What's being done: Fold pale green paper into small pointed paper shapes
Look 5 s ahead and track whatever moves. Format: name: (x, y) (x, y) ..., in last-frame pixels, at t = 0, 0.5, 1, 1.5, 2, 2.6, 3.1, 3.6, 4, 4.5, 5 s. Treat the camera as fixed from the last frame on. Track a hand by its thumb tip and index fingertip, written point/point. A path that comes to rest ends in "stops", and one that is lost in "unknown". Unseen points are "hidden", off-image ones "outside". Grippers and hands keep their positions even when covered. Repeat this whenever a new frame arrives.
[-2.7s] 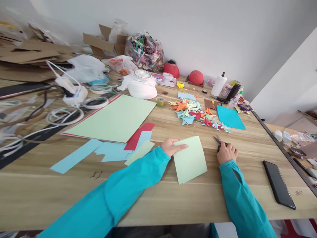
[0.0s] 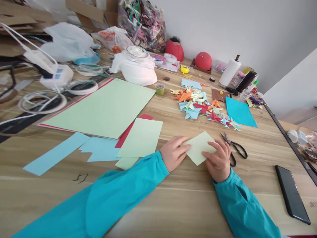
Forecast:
small pale green paper sheet: (200, 147) (200, 146) (196, 146) (196, 140) (196, 141) (195, 143) (196, 144) stops
left hand: (186, 150)/(192, 147) (185, 154)/(190, 155) (183, 151)/(189, 153) (186, 145)/(186, 145) (182, 139)/(180, 143) (205, 163)/(204, 148) stops
right hand: (208, 156)/(202, 156) (202, 159)/(197, 157) (205, 156)/(202, 155) (211, 149)/(209, 148) (211, 145)/(212, 142) (210, 145)/(212, 140) (211, 146)/(214, 139) (211, 146)/(215, 139) (211, 143)/(213, 139) stops

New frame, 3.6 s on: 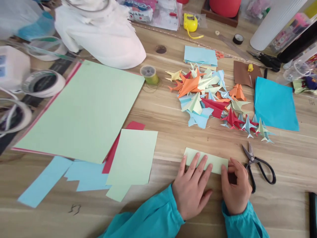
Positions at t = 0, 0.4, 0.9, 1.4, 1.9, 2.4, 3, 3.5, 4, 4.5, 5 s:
right hand: (224, 167)/(231, 159) (224, 163)/(228, 157) (225, 163)/(228, 158) (225, 163)/(226, 159) (225, 162)/(223, 160) (225, 162)/(223, 159) (224, 162)/(223, 159) (224, 162)/(223, 161) (222, 163)/(223, 159) (222, 163)/(222, 159) (215, 167)/(223, 158)

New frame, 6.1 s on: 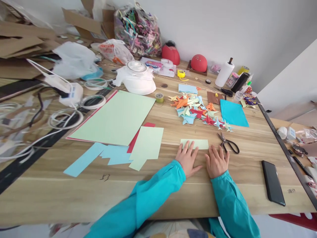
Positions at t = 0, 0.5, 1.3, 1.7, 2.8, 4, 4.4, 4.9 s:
small pale green paper sheet: (195, 144) (194, 143) (194, 144) (194, 144) (192, 140) (193, 142) (193, 140) (190, 137)
left hand: (202, 166)/(199, 148) (200, 165)/(198, 148) (193, 168)/(190, 147) (182, 165)/(181, 149) (190, 145)/(193, 143) (190, 146)/(192, 146) (185, 143)/(189, 143) (182, 140)/(186, 140)
right hand: (206, 155)/(209, 148) (196, 158)/(198, 148) (194, 159)/(197, 148) (194, 159)/(197, 148) (194, 145)/(191, 144) (195, 146)/(191, 145) (200, 144)/(198, 144) (206, 142)/(204, 140)

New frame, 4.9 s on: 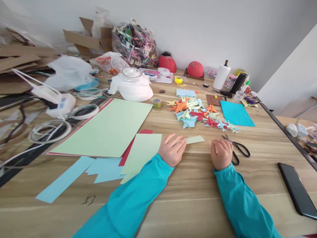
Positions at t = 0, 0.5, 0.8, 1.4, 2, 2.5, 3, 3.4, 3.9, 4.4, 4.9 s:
small pale green paper sheet: (192, 140) (195, 146) (195, 147) (198, 141) (196, 147) (189, 137) (196, 150) (197, 152) (199, 154) (200, 158) (211, 149)
left hand: (184, 145)/(188, 145) (194, 152)/(197, 149) (191, 150)/(193, 149) (178, 141)/(182, 139) (194, 151)/(196, 150) (182, 143)/(187, 142) (191, 145)/(192, 145) (193, 147)/(194, 147) (195, 151)/(193, 156) (197, 152)/(196, 157) (198, 155)/(197, 161)
right hand: (212, 144)/(209, 143) (199, 152)/(195, 153) (202, 150)/(197, 150) (210, 145)/(205, 145) (200, 151)/(196, 150) (212, 143)/(210, 142) (203, 146)/(201, 147) (208, 142)/(207, 148) (212, 141)/(209, 143) (198, 151)/(199, 151) (212, 140)/(213, 140)

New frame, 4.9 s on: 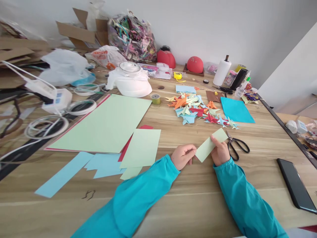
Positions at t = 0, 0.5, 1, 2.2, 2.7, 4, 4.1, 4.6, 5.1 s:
small pale green paper sheet: (211, 145) (206, 144) (199, 141) (197, 154) (198, 156) (197, 160) stops
left hand: (198, 151)/(197, 156) (201, 159)/(199, 155) (203, 157)/(196, 153) (189, 145)/(191, 135) (193, 151)/(196, 151) (192, 143)/(193, 141) stops
right hand: (212, 136)/(213, 136) (206, 139)/(204, 140) (201, 143)/(197, 142) (203, 149)/(200, 146) (204, 146)/(206, 139) (204, 146)/(197, 141) (204, 146)/(197, 142) (204, 148)/(194, 145) (203, 147)/(196, 144)

